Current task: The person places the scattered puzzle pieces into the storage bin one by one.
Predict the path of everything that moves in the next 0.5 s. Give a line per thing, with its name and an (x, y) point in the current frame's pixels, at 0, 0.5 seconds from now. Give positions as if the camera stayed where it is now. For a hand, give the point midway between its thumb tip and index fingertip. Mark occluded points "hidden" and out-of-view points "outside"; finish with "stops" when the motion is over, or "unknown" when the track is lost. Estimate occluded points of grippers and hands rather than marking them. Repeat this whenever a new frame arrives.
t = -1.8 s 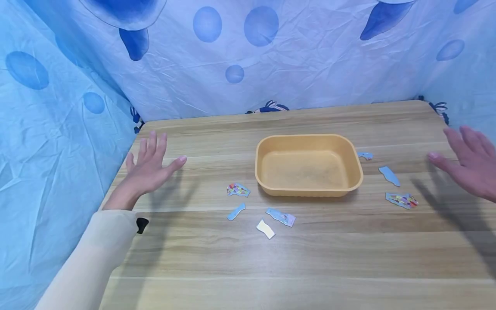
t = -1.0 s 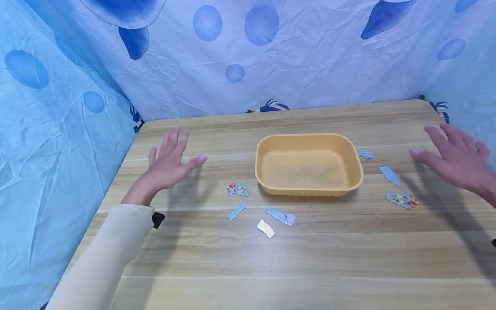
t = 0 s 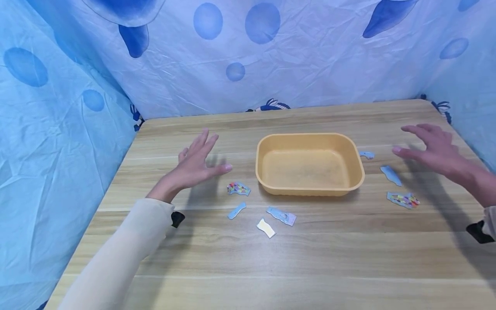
left hand: (219, 149) (238, 158)
right hand: (400, 137) (386, 136)

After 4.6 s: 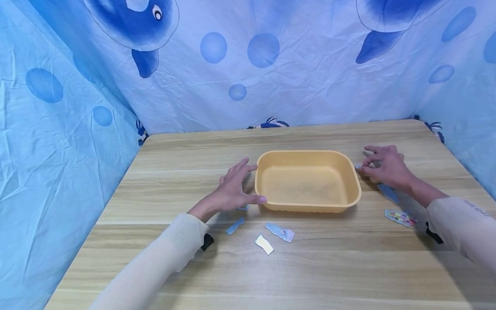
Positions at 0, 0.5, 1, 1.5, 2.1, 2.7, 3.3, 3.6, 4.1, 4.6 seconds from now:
small blue puzzle piece: (359, 168) (366, 156) (368, 151) (360, 144) (341, 140) (325, 142) (309, 145) (302, 148) (289, 148) (276, 154)
right hand: (361, 170) (366, 158) (369, 152) (361, 145) (340, 143) (324, 145) (307, 148) (300, 150) (287, 149) (276, 156)

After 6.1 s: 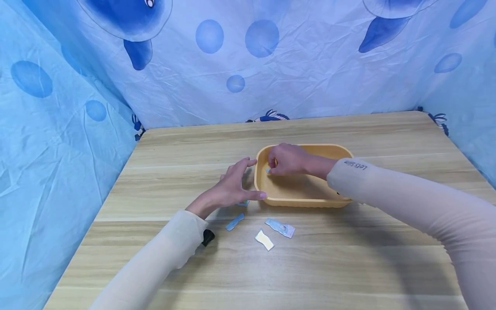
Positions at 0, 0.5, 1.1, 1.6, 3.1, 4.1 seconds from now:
right hand: (267, 172) (267, 174) (265, 175) (267, 167) (320, 136) (372, 143)

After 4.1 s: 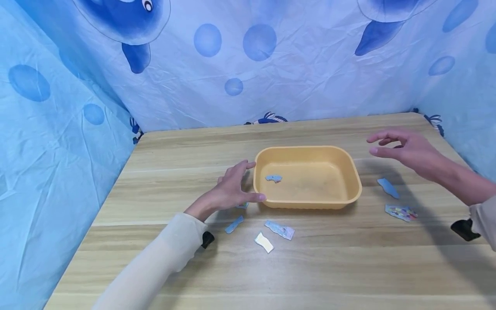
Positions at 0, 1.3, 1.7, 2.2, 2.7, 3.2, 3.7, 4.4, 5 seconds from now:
right hand: (369, 145) (391, 174) (387, 182) (389, 187) (386, 185) (386, 186) (385, 187) (390, 191) (390, 182)

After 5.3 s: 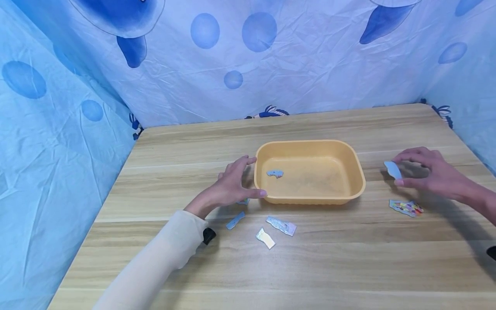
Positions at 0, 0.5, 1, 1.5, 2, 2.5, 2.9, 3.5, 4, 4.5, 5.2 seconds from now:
long light blue puzzle piece: (393, 171) (387, 164) (381, 154) (363, 147) (347, 146) (324, 150) (311, 151) (298, 156) (293, 160) (293, 164) (294, 170)
right hand: (393, 173) (389, 166) (381, 155) (364, 150) (347, 148) (322, 152) (309, 153) (296, 158) (291, 161) (290, 167) (292, 173)

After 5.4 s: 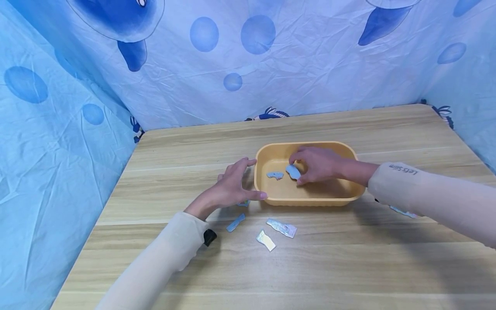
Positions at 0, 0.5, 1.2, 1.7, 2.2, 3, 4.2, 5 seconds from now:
right hand: (291, 175) (290, 176) (290, 167) (306, 158) (327, 153) (352, 157) (391, 176) (401, 201)

